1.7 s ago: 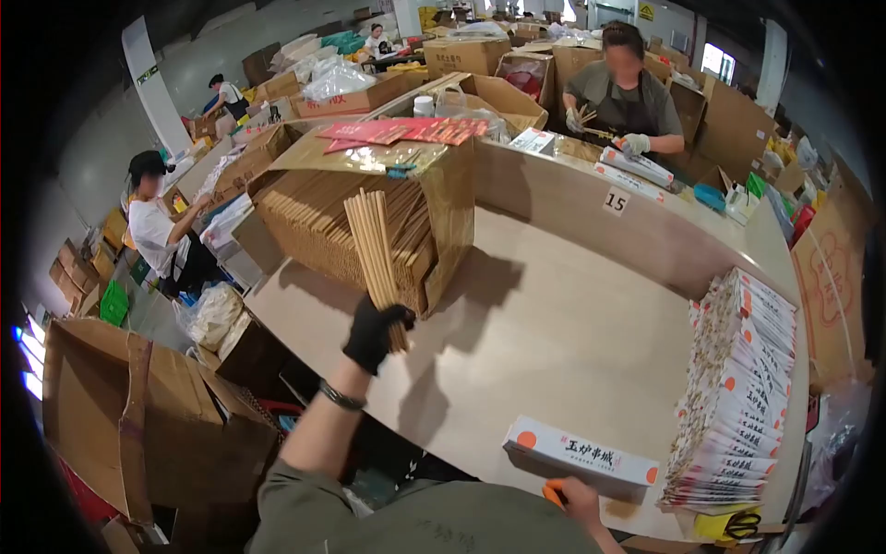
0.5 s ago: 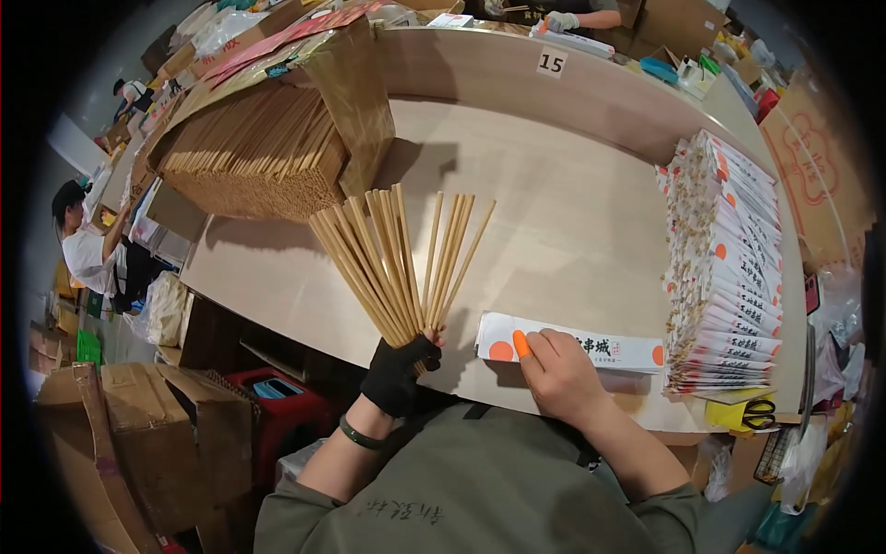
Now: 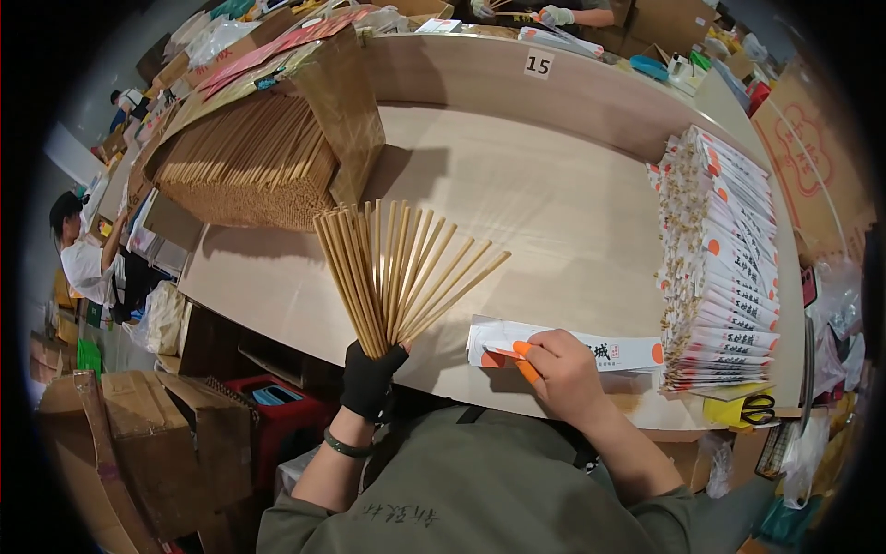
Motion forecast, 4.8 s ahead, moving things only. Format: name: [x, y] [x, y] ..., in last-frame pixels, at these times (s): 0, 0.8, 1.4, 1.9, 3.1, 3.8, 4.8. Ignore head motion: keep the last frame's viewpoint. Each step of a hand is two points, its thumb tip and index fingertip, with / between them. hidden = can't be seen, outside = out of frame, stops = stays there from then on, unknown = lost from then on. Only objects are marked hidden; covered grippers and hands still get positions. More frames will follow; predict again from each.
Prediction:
bunch of bamboo chopsticks: [390, 284] [387, 273] [372, 264] [349, 252] [357, 288] [369, 298] [367, 243]
white printed chopstick sleeve: [565, 352] [578, 320] [536, 264] stops
white printed chopstick sleeve: hidden hidden hidden hidden [572, 352] [571, 347] [556, 292]
left hand: [405, 345]/[398, 342] [374, 349]/[367, 334] [465, 286]/[476, 283] [406, 306]/[402, 303] [377, 342]/[367, 341] [379, 338]/[375, 329] [391, 313]/[390, 317]
right hand: [522, 360]/[527, 355] [531, 342]/[529, 331] outside unknown

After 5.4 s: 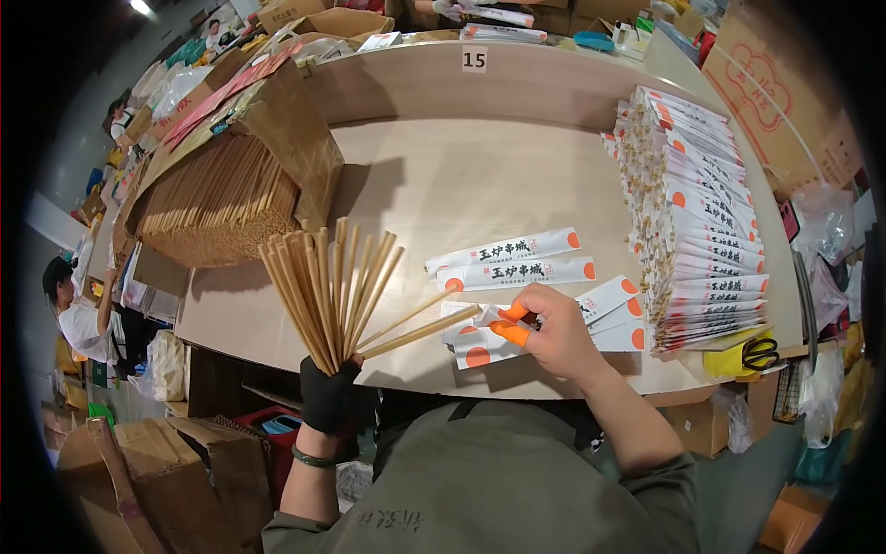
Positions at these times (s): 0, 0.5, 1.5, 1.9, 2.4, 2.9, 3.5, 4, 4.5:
bunch of bamboo chopsticks: [330, 299] [347, 221] [358, 293] [369, 226] [340, 264] [350, 296] [346, 260] [341, 285] [353, 291]
white printed chopstick sleeve: [551, 313] [537, 299] [508, 220] stops
white printed chopstick sleeve: hidden hidden [560, 310] [539, 284] [521, 261] stops
white printed chopstick sleeve: hidden hidden hidden hidden [553, 330] [546, 317] [520, 238] stops
white printed chopstick sleeve: hidden hidden hidden hidden hidden hidden [554, 329] [567, 314] [557, 319]
left hand: [356, 359]/[352, 357] [413, 302]/[416, 312] [360, 365]/[357, 367] [415, 299]/[426, 293] [369, 323]/[373, 325] [353, 342]/[349, 340] [379, 317]/[381, 315] [362, 348]/[357, 347] [360, 338]/[355, 331]
right hand: [500, 329]/[514, 323] [464, 340]/[451, 316] [508, 324]/[514, 316] [466, 329]/[454, 308] [500, 350]/[504, 340] [504, 330]/[504, 317] [511, 356]/[502, 337] [511, 324]/[525, 319] [507, 331]/[511, 322]

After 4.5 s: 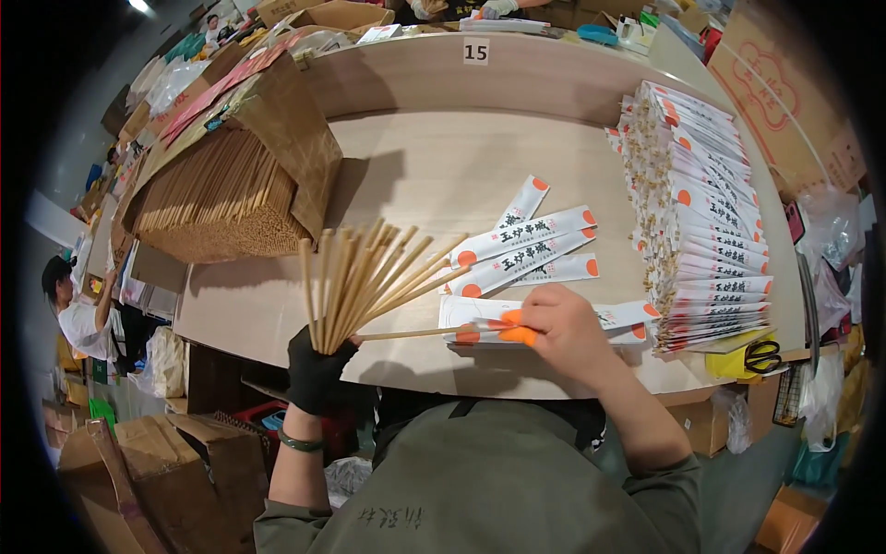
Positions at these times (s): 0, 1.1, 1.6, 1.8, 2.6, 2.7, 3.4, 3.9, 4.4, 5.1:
bunch of bamboo chopsticks: [352, 288] [334, 273] [359, 275] [348, 217] [344, 265] [347, 271] [350, 204] [346, 246] [342, 285] [362, 190]
white printed chopstick sleeve: [559, 320] [525, 232] [525, 232] [525, 232] [525, 232] [525, 232] [525, 232] hidden hidden hidden
white printed chopstick sleeve: hidden [567, 302] [556, 313] [542, 294] [550, 242] [550, 242] [550, 242] [550, 242] [550, 242] hidden
white printed chopstick sleeve: hidden hidden hidden hidden [562, 311] [567, 304] [547, 294] [531, 232] stops
white printed chopstick sleeve: hidden hidden hidden hidden hidden hidden hidden [556, 322] [563, 303] [538, 260]
left hand: [359, 335]/[353, 328] [366, 346]/[363, 339] [360, 350]/[361, 341] [403, 286]/[417, 279] [361, 323]/[359, 328] [359, 332]/[355, 334] [407, 283]/[424, 284] [365, 307]/[370, 306] [347, 343]/[347, 342] [413, 270]/[423, 267]
right hand: [508, 331]/[513, 321] [509, 308]/[526, 306] [516, 320]/[520, 309] [464, 332]/[459, 314] [509, 322]/[524, 319] [515, 309]/[531, 309] [470, 330]/[469, 314] [501, 347]/[505, 338] [511, 314]/[521, 312] [493, 292]/[495, 267]

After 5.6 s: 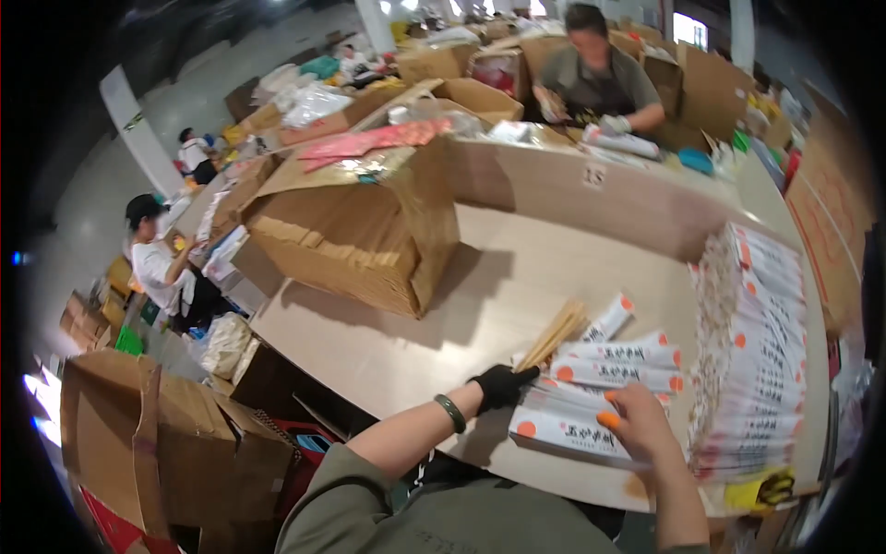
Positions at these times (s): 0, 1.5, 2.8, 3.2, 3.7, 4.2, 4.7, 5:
bunch of bamboo chopsticks: [548, 341] [525, 360] [466, 360] [488, 353] [493, 353] [487, 344] [470, 343] [461, 341]
stack of empty paper sleeves: [574, 432] [594, 441] [575, 435] [582, 432] [580, 438] stops
left hand: [541, 372]/[520, 393] [515, 422]/[503, 413] [480, 396]/[480, 391] [518, 399]/[528, 394] [514, 396]/[526, 395] [482, 386]/[480, 382] [460, 383]/[456, 378] [471, 386]/[465, 387]
right hand: [603, 420]/[610, 405] [577, 455]/[578, 412] [628, 475]/[643, 412] [641, 465]/[654, 421] [640, 467]/[650, 433] [534, 453]/[542, 409] [548, 439]/[547, 427] [552, 450]/[552, 431]

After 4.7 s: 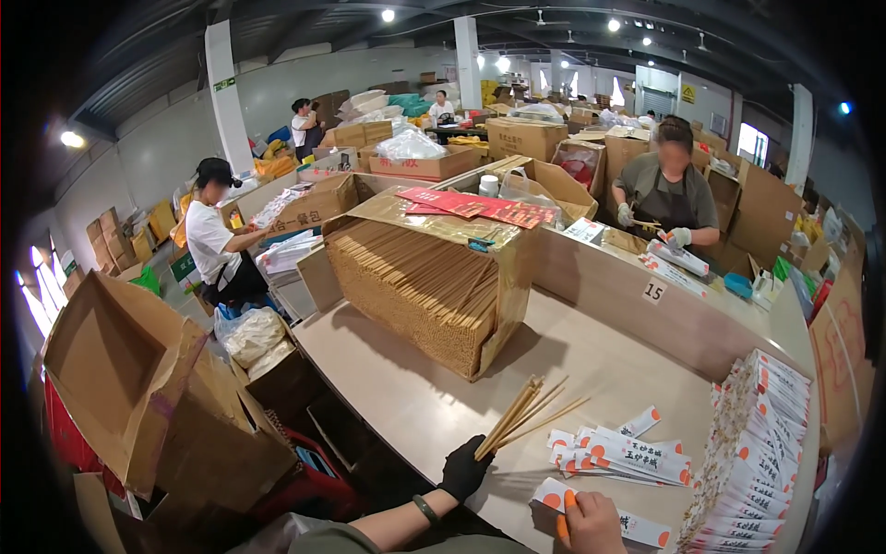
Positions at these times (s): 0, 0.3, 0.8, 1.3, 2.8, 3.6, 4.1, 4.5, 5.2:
bunch of bamboo chopsticks: [515, 418] [508, 415] [487, 420] [482, 433] [457, 404] [561, 411] [529, 421] [503, 418] [484, 422]
white printed chopstick sleeve: hidden hidden [609, 515] [630, 506] [609, 484] stops
white printed chopstick sleeve: hidden hidden hidden hidden [624, 509] [611, 510] [617, 467] stops
white printed chopstick sleeve: hidden hidden hidden hidden hidden hidden [605, 524] [603, 524] [624, 510]
left hand: [496, 452]/[492, 446] [506, 456]/[497, 456] [478, 470]/[472, 476] [456, 478]/[449, 479] [458, 462]/[455, 463] [543, 465]/[550, 464] [493, 451]/[491, 446] [480, 458]/[478, 459] [459, 470]/[457, 467]
right hand: [568, 515]/[571, 505] [566, 526]/[572, 510] [570, 518]/[575, 509] [590, 505]/[598, 505] [590, 494]/[601, 500] [567, 496]/[571, 484] [568, 529]/[570, 515] [563, 521]/[568, 514] [590, 504]/[598, 504]

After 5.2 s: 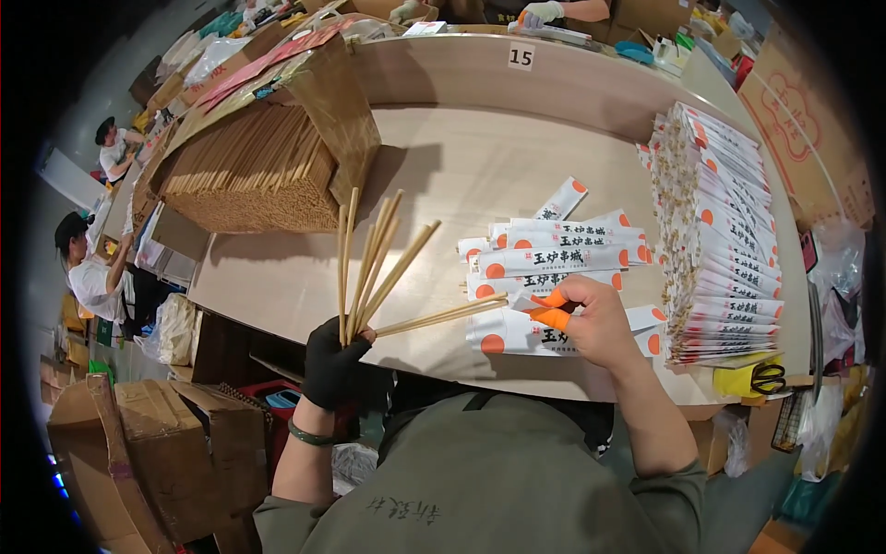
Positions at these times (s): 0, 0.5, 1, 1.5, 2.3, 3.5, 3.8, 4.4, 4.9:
bunch of bamboo chopsticks: [370, 271] [424, 217] [401, 248] [403, 285] [415, 226] [388, 204] [424, 238] [432, 280] [429, 291]
white printed chopstick sleeve: [584, 310] [563, 270] [551, 259] [551, 259] hidden hidden hidden hidden hidden
white printed chopstick sleeve: hidden hidden [570, 334] [589, 307] [565, 247] stops
white printed chopstick sleeve: hidden hidden hidden hidden [578, 333] [559, 274] [573, 278] stops
white printed chopstick sleeve: hidden hidden hidden hidden hidden hidden [569, 336] [591, 310] [586, 306]
left hand: [372, 338]/[369, 335] [445, 286]/[450, 276] [400, 303]/[402, 303] [378, 333]/[379, 336] [420, 284]/[425, 289] [432, 272]/[450, 275] [408, 292]/[422, 291] [402, 332]/[403, 329] [388, 339]/[390, 337]
right hand: [535, 318]/[545, 314] [496, 324]/[501, 313] [521, 351]/[521, 339] [540, 312]/[550, 308] [530, 352]/[521, 339] [497, 315]/[495, 294] [519, 356]/[517, 341] [537, 305]/[555, 306] [546, 312]/[559, 309]

